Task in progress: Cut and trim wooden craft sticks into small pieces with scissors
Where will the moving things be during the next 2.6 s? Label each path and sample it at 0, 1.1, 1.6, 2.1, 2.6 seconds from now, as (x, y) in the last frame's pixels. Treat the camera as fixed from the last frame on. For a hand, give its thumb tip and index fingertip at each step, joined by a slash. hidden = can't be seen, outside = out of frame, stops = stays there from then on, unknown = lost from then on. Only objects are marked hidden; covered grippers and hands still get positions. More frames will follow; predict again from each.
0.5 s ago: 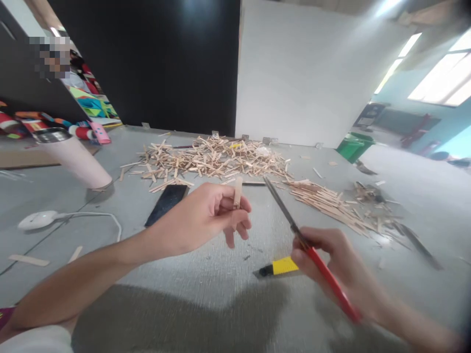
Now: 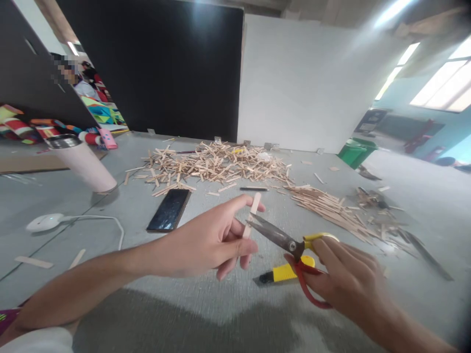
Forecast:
scissors with red and yellow handles: (293, 247) (279, 234) (278, 237) (287, 233) (299, 236)
flat wooden craft stick: (251, 217) (255, 208) (259, 225) (259, 216) (263, 204)
left hand: (263, 241)/(266, 214) (262, 211)/(257, 216) (269, 232)/(261, 243) (265, 226)/(260, 232) (260, 216)/(261, 219)
right hand: (295, 251)/(309, 256) (279, 238)/(291, 251) (273, 247)/(291, 251) (277, 237)/(297, 257) (298, 245)/(304, 275)

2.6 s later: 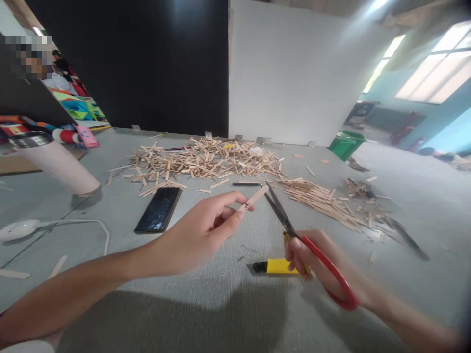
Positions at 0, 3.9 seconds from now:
scissors with red and yellow handles: (289, 228) (286, 272)
flat wooden craft stick: (253, 199) (238, 215)
left hand: (250, 211)/(251, 214) (240, 219)/(247, 232)
right hand: (288, 238)/(295, 266) (286, 266)/(321, 326)

